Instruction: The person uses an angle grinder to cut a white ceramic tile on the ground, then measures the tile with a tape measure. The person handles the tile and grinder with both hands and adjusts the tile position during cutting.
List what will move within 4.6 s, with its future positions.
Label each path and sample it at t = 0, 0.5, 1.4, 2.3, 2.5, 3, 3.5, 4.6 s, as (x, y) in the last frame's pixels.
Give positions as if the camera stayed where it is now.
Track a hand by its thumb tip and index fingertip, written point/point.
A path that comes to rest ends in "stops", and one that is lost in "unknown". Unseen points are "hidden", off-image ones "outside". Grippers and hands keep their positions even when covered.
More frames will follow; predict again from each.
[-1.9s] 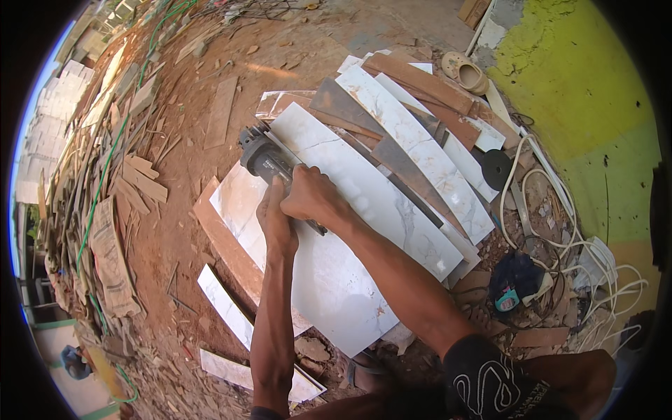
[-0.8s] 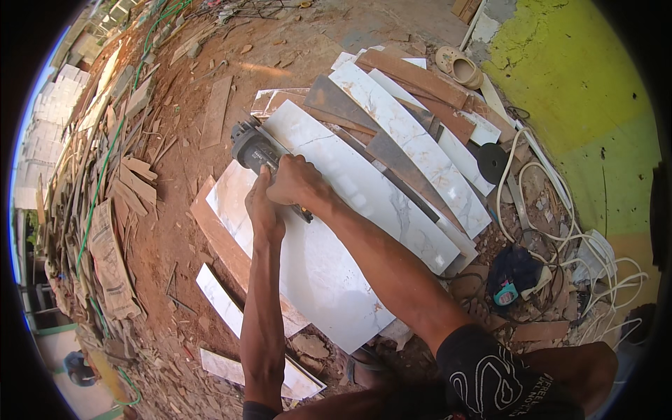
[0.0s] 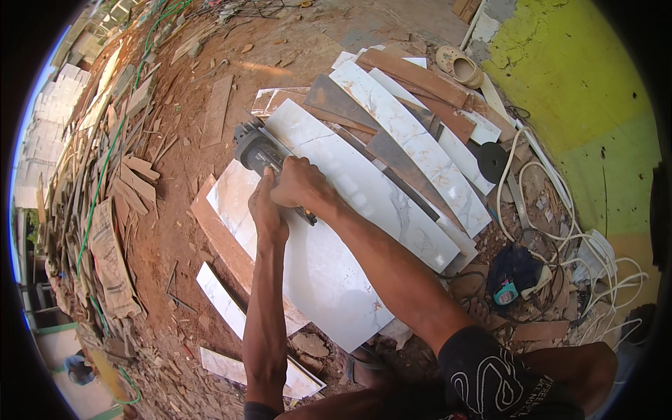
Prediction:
dark grey angle grinder: (268, 161) (271, 163) (274, 171) (282, 177) (283, 179) (289, 182) (293, 189) (299, 196)
left hand: (267, 171)/(281, 170) (268, 175)/(283, 172) (274, 181)/(288, 178) (283, 189)/(297, 186) (285, 191)/(298, 187) (290, 196)/(303, 191) (294, 201)/(310, 202) (302, 211)/(317, 205)
right hand: (279, 190)/(290, 181) (283, 193)/(296, 181) (290, 200)/(301, 185) (299, 209)/(311, 192) (300, 210)/(312, 192) (303, 215)/(318, 199) (308, 221)/(323, 205) (312, 227)/(330, 211)

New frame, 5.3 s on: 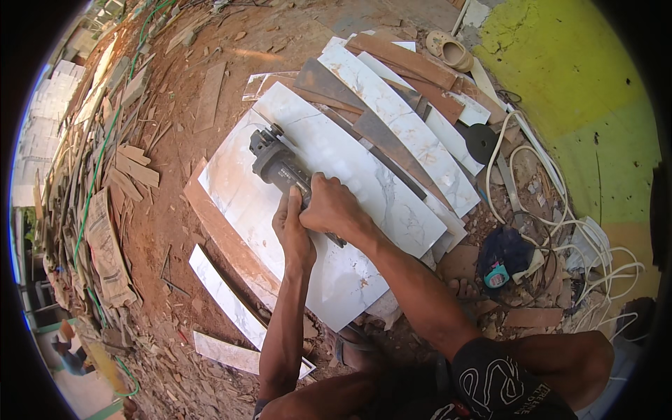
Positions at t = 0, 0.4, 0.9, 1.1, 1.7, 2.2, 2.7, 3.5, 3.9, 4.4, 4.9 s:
dark grey angle grinder: (290, 176) (292, 174) (294, 176) (295, 176) (297, 178) (299, 180) (302, 183) (306, 189) (308, 189) (311, 192) (314, 196)
right hand: (303, 207)/(320, 193) (304, 204)/(323, 190) (305, 206)/(324, 191) (307, 207)/(325, 191) (308, 209)/(327, 193) (311, 211)/(328, 196) (316, 214)/(329, 199) (317, 218)/(335, 203) (319, 220)/(337, 205) (322, 224)/(341, 207) (329, 226)/(341, 210)

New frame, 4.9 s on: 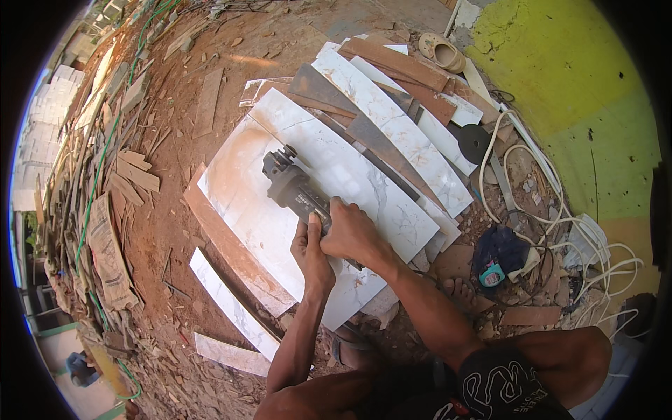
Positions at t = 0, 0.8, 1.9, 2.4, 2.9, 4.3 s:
dark grey angle grinder: (309, 202) (313, 207) (305, 198) (290, 181) (289, 181) (305, 196)
left hand: (311, 217)/(322, 206) (316, 222)/(325, 212) (308, 212)/(316, 200) (292, 193)/(304, 187) (290, 194)/(303, 188) (306, 211)/(319, 203)
right hand: (324, 231)/(336, 215) (328, 236)/(343, 219) (319, 227)/(334, 211) (301, 210)/(319, 195) (300, 212)/(318, 195) (316, 226)/(333, 210)

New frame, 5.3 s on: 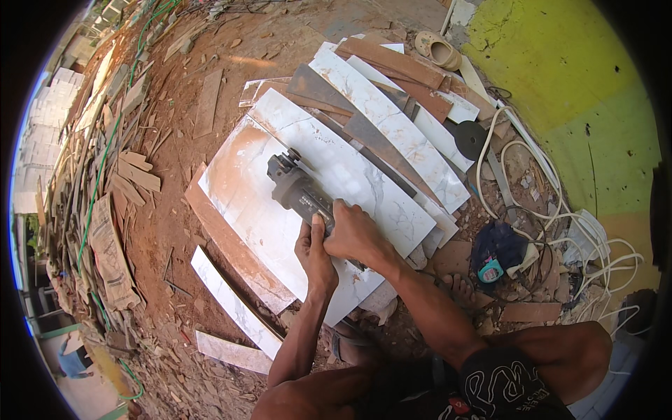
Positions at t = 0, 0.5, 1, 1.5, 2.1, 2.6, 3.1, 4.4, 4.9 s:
dark grey angle grinder: (312, 203) (314, 206) (318, 209) (320, 211) (322, 213) (324, 215) (328, 219) (318, 210) (325, 216)
left hand: (315, 218)/(323, 208) (317, 220)/(325, 211) (321, 223)/(330, 212) (322, 225)/(330, 215) (326, 228)/(332, 217) (330, 231)/(334, 218) (335, 233)/(337, 220) (321, 225)/(330, 215) (331, 230)/(335, 218)
right hand: (327, 232)/(341, 217) (330, 234)/(343, 219) (333, 237)/(346, 221) (332, 241)/(348, 223) (335, 244)/(350, 227) (337, 247)/(352, 229) (344, 246)/(357, 231) (334, 238)/(347, 224) (339, 246)/(352, 229)

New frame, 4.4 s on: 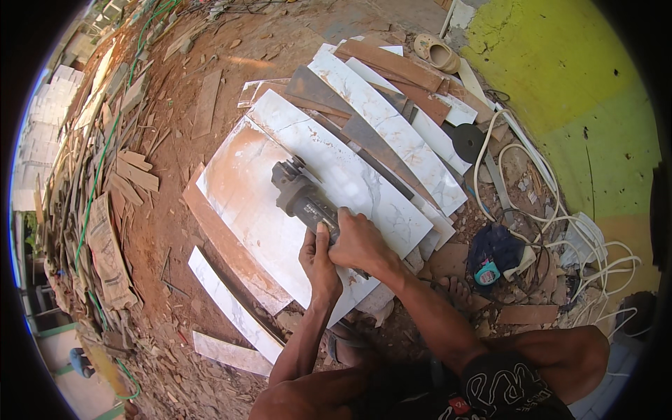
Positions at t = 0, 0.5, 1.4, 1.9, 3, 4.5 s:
dark grey angle grinder: (316, 211) (322, 217) (327, 220) (318, 212) (320, 214) (327, 217)
left hand: (319, 226)/(328, 216) (328, 232)/(332, 220) (331, 234)/(338, 222) (322, 226)/(332, 221) (325, 228)/(333, 220) (330, 232)/(339, 225)
right hand: (332, 239)/(345, 225) (336, 247)/(349, 230) (342, 245)/(356, 233) (328, 241)/(345, 225) (329, 243)/(347, 223) (336, 249)/(353, 230)

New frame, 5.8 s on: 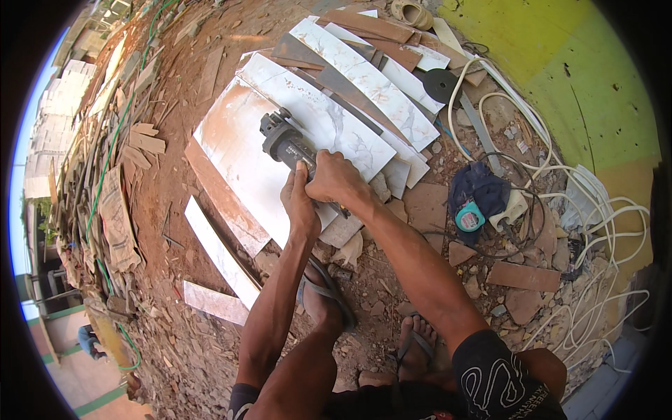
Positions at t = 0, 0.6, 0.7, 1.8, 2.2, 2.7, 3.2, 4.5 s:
dark grey angle grinder: (298, 152) (301, 157) (301, 157) (303, 157) (305, 157) (307, 159) (309, 161) (313, 165)
left hand: (299, 164)/(311, 160) (302, 169)/(314, 164) (302, 170)/(314, 165) (306, 170)/(317, 166) (306, 171)/(317, 166) (309, 172)/(320, 167) (312, 175)/(322, 169) (315, 179)/(325, 173)
right hand: (305, 181)/(325, 168) (312, 189)/(327, 175) (312, 189)/(327, 175) (314, 189)/(332, 174) (315, 189)/(334, 174) (316, 189)/(335, 176) (320, 191)/(338, 177) (325, 197)/(341, 181)

